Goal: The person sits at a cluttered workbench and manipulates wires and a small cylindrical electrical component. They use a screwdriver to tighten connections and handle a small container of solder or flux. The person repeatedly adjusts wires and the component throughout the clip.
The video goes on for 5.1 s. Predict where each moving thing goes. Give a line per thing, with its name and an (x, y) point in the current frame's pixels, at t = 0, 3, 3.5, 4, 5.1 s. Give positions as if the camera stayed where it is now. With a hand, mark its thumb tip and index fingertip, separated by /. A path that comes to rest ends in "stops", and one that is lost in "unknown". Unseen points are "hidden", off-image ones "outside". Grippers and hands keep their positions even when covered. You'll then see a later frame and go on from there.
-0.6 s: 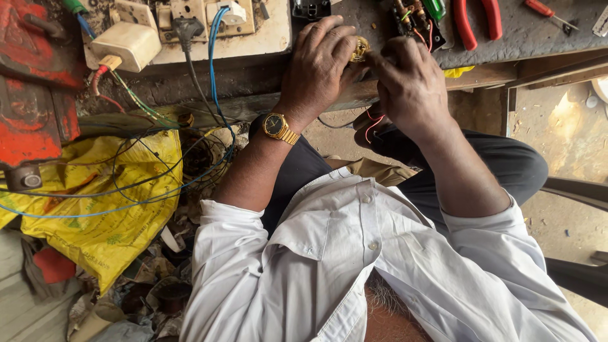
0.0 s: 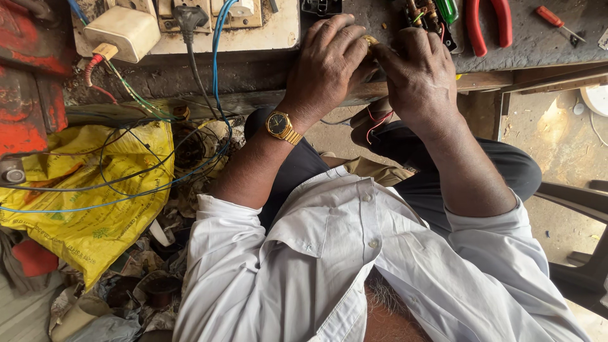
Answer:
twisted red wire: (376, 123) (376, 123) (376, 123) (376, 123) (407, 102)
black terminal housing with metal rods: (429, 23) (429, 23) (429, 23) (429, 23) (433, 34)
left hand: (359, 54)/(364, 40) outside outside (306, 0)/outside (413, 70)/(428, 26)
right hand: (391, 68)/(375, 49) (475, 32)/(505, 13) (477, 49)/(521, 32) (394, 119)/(416, 97) (397, 118)/(402, 108)

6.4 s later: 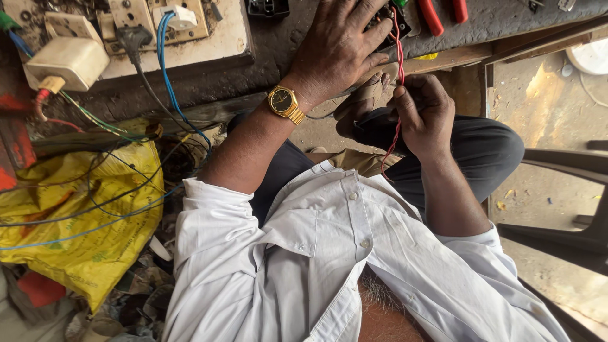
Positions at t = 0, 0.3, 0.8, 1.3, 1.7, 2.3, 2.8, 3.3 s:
twisted red wire: (401, 85) (402, 78) (401, 92) (410, 100) (414, 120) (411, 133) (423, 138) (396, 112)
left hand: (384, 59)/(383, 19) (392, 57)/(385, 16) (390, 48)/(386, 19) (393, 50)/(389, 16) (388, 44)/(391, 12) (394, 55)/(400, 14) stops
right hand: (396, 88)/(401, 83) (388, 72)/(409, 52) (404, 54)/(405, 46) (407, 51)/(408, 41) (405, 50)/(406, 42) (401, 56)/(401, 42) (403, 56)/(402, 42) (409, 55)/(403, 46)

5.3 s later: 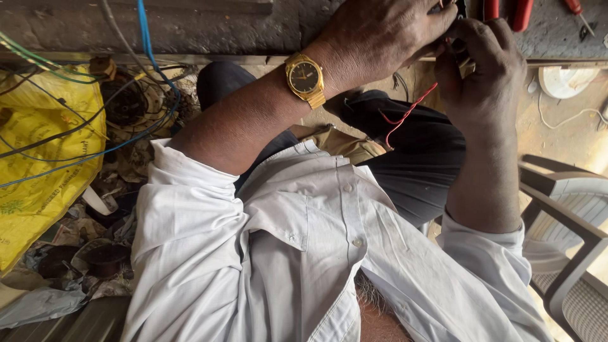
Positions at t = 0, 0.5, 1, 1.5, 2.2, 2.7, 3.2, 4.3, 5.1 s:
twisted red wire: (424, 97) (431, 94) (441, 85) (445, 85) (426, 130) (420, 97) (423, 96) (432, 92) (419, 113)
black terminal housing with metal rods: (450, 13) (454, 6) (460, 3) (459, 9) (449, 5) (453, 9) hidden (445, 20) (433, 36)
left hand: (429, 17)/(447, 1) (430, 44)/(444, 4) (434, 48)/(484, 19) (438, 49)/(482, 12) (429, 35)/(481, 12) (436, 29)/outside (426, 26)/outside (423, 47)/(467, 21) (416, 45)/(459, 17)
right hand: (450, 55)/(450, 38) (452, 51)/(457, 36) (444, 54)/(455, 38) (452, 71)/(467, 54) (446, 63)/(451, 35) (452, 64)/(456, 43) (452, 64)/(460, 40) (428, 66)/(446, 54) (436, 48)/(434, 52)

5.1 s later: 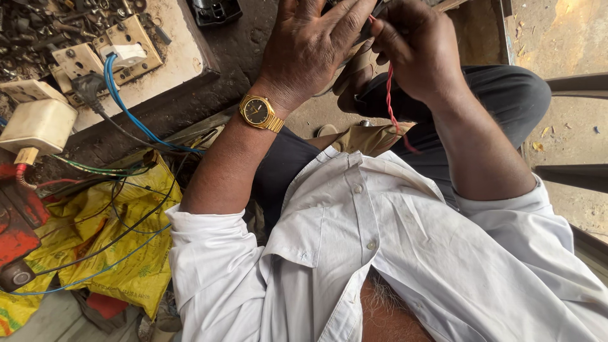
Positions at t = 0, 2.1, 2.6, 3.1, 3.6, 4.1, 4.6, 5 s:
twisted red wire: (389, 85) hidden (375, 100) (366, 97) (370, 97) (354, 109) (335, 110) (336, 106)
black terminal housing with metal rods: (359, 17) hidden hidden hidden hidden hidden (347, 31) (350, 28)

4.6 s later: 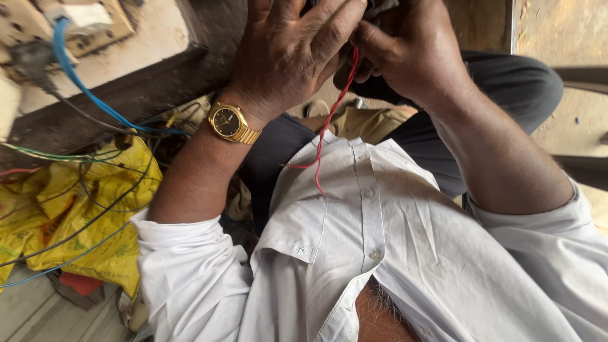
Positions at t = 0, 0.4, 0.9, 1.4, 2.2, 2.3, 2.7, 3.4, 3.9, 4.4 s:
twisted red wire: (340, 100) (343, 97) (347, 91) (346, 102) (345, 76) stops
black terminal housing with metal rods: (366, 8) (370, 6) hidden hidden outside outside outside outside stops
left hand: (331, 48)/(353, 2) (343, 44)/outside (348, 34)/outside (341, 37)/outside (339, 17)/outside (339, 18)/outside (341, 32)/outside (308, 22)/outside (294, 22)/outside (300, 18)/outside
right hand: (353, 23)/(360, 11) (375, 27)/outside (396, 33)/(356, 19) (387, 37)/(353, 17) (391, 79)/(386, 57) (394, 89)/(391, 67) (392, 99)/(391, 81) (367, 96)/(363, 83) (361, 100)/(355, 87) (360, 100)/(357, 88)

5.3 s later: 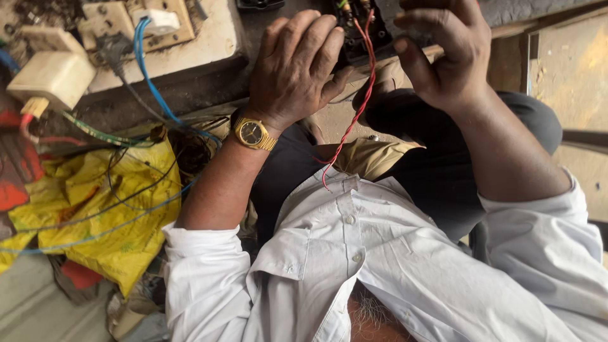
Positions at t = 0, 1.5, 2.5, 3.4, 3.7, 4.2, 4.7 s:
twisted red wire: (364, 105) (391, 73) (391, 54) (403, 52) (405, 53) (383, 44) (373, 61)
black terminal housing with metal rods: (361, 30) (375, 4) outside outside outside outside (364, 1)
left hand: (342, 68)/(337, 29) (352, 52)/(344, 38) (354, 50)/(342, 40) (343, 49)/(337, 41) (345, 50)/(336, 43) (348, 53)/(338, 46) (345, 58)/(344, 31)
right hand: (405, 38)/(404, 23) (377, 12)/outside (388, 9)/outside outside outside (386, 11)/outside (411, 45)/(429, 27)

